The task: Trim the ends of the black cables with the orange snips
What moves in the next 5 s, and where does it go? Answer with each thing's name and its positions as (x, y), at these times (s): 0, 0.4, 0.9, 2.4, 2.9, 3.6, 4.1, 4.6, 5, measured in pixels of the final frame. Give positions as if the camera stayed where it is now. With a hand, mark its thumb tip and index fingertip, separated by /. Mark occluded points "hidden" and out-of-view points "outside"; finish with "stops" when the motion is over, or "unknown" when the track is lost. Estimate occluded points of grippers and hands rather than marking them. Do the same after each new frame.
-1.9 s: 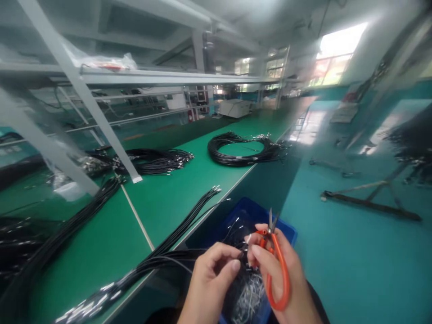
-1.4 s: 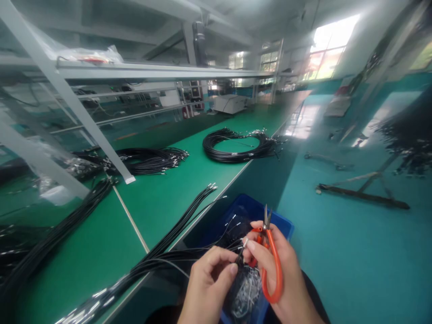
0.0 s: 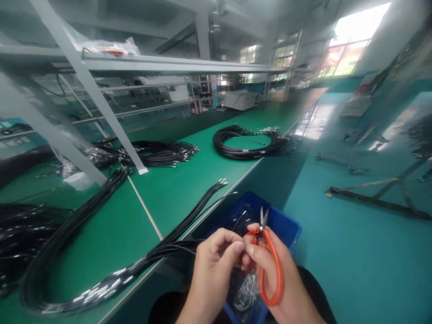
orange-handled snips: (268, 254) (269, 248) (265, 247) (253, 269) (259, 266) (254, 280) (286, 262) (284, 254) (280, 250)
black cable: (185, 245) (188, 244) (184, 244) (183, 242) (183, 242) (185, 241) (194, 248) hidden hidden
black cable: hidden hidden hidden hidden hidden hidden hidden (184, 222) (193, 211)
left hand: (244, 240)/(244, 251) (241, 240)/(239, 245) (238, 246)/(241, 242) (233, 238)/(235, 239) (232, 235)/(234, 237) (233, 237)/(238, 238) (253, 269)/(258, 273) (175, 224)/(177, 229) (191, 213)/(192, 208)
right hand: (247, 239)/(251, 230) (251, 237)/(251, 229) (249, 234)/(250, 228) (233, 263)/(232, 260) (243, 262)/(238, 266) (237, 282)/(240, 278) (267, 254)/(264, 246) (265, 248)/(263, 237) (260, 238)/(261, 231)

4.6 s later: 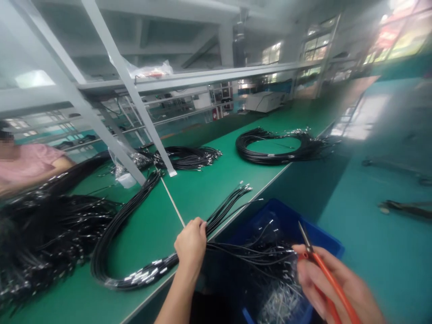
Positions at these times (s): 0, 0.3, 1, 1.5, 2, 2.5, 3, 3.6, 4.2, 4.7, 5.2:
orange-handled snips: (324, 273) (319, 267) (337, 275) (325, 267) (310, 265) (308, 262) (306, 258) (304, 257) (288, 259) (286, 277) (287, 275)
black cable: (210, 222) (220, 213) (228, 247) (226, 250) (221, 243) (217, 242) stops
left hand: (202, 223)/(204, 229) (217, 215)/(218, 210) (291, 258)/(294, 269) (291, 260)/(292, 271) (284, 249)/(280, 257) (270, 242)/(271, 245) (277, 256)/(278, 256) (275, 255)/(270, 263) (272, 252)/(268, 257) (263, 241)/(261, 243) (267, 243)/(266, 246)
right hand: (301, 262)/(297, 249) (294, 250)/(294, 243) (308, 253)/(311, 237) (298, 248)/(304, 235) (284, 248)/(288, 238) (288, 246)/(288, 235) (284, 243)/(283, 233) (278, 243)/(286, 232) (279, 253)/(278, 238) (268, 274)/(274, 278) (266, 261)/(270, 266)

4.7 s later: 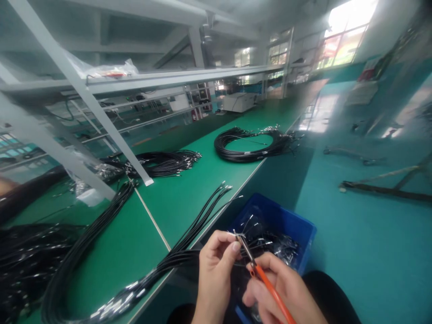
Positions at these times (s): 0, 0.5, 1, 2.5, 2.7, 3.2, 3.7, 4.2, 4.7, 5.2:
orange-handled snips: (262, 275) (263, 272) (266, 274) (279, 270) (278, 278) (276, 271) (278, 288) (282, 259) (275, 256) (278, 256)
left hand: (240, 243)/(238, 244) (244, 244)/(244, 246) (243, 245)/(245, 245) (239, 243)/(243, 246) (239, 245)/(243, 248) (240, 247)/(243, 254) (240, 247)/(242, 251) (252, 254)/(253, 262) (252, 255)/(252, 265) (247, 250)/(246, 259)
right hand: (244, 277)/(252, 278) (243, 263)/(249, 266) (249, 272)/(252, 274) (257, 287)/(259, 265) (266, 290)/(259, 274) (259, 279)/(255, 268) (265, 300)/(261, 280) (258, 248)/(264, 233) (249, 248)/(259, 231) (255, 245)/(261, 230)

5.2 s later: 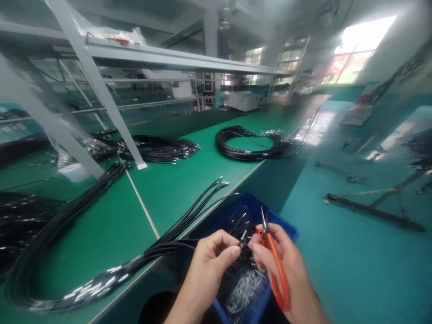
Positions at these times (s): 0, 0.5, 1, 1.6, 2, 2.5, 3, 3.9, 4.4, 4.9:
orange-handled snips: (273, 255) (279, 257) (274, 258) (274, 278) (272, 273) (273, 261) (273, 264) (271, 277) (266, 280) (291, 262)
black cable: (186, 244) (189, 243) (190, 241) (181, 243) (183, 241) (183, 241) (184, 243) (180, 244) (180, 242) (195, 250)
left hand: (243, 246)/(240, 255) (244, 251)/(246, 259) (242, 249)/(245, 261) (239, 246)/(232, 249) (240, 247)/(232, 253) (238, 245)/(234, 249) (239, 251)/(239, 257) (237, 245)/(232, 250) (238, 245)/(233, 250) (247, 255)/(248, 258)
right hand: (252, 241)/(258, 228) (257, 241)/(262, 230) (252, 245)/(263, 230) (263, 281)/(257, 284) (266, 268)/(252, 272) (250, 263)/(258, 248) (257, 249)/(266, 233) (274, 285)/(254, 272) (247, 286)/(254, 280) (284, 252)/(274, 245)

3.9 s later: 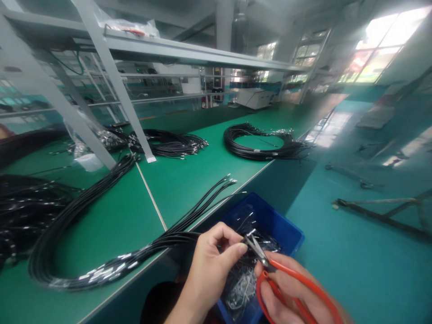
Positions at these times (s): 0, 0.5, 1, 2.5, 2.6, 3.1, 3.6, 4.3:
orange-handled snips: (282, 278) (275, 280) (303, 265) (312, 259) (308, 258) (286, 257) (283, 255) (281, 250)
black cable: (188, 237) (188, 235) (201, 244) hidden hidden hidden hidden hidden
black cable: hidden hidden hidden (207, 247) (207, 247) (206, 244) (197, 241) (196, 239)
left hand: (245, 243)/(240, 247) (246, 243)/(240, 247) (254, 254)/(255, 256) (276, 258)/(270, 267) (276, 257)/(269, 267) (273, 247)/(265, 249) (261, 243)/(260, 247) (254, 248)/(256, 244)
right hand: (287, 287)/(263, 271) (256, 284)/(261, 279) (296, 254)/(284, 246) (289, 239)/(295, 227) (287, 238)/(294, 227) (265, 241)/(271, 229) (264, 242)/(267, 237) (265, 237)/(266, 237)

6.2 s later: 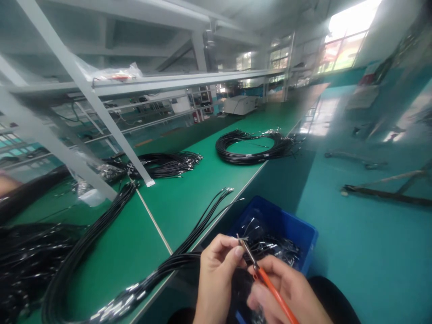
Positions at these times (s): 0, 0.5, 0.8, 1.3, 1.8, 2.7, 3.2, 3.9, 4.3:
orange-handled snips: (265, 267) (266, 275) (269, 283) (267, 276) (288, 260) (284, 276) (278, 272) (300, 262) (294, 263)
black cable: (190, 258) (194, 256) (192, 255) (195, 255) (206, 253) (194, 255) (194, 254) hidden hidden
left hand: (245, 248)/(241, 249) (248, 248)/(246, 249) (246, 245)/(244, 248) (248, 248)/(248, 252) (256, 255)/(260, 261) (247, 247)/(243, 254) (248, 251)/(243, 256) (200, 233)/(203, 235) (192, 234)/(191, 239)

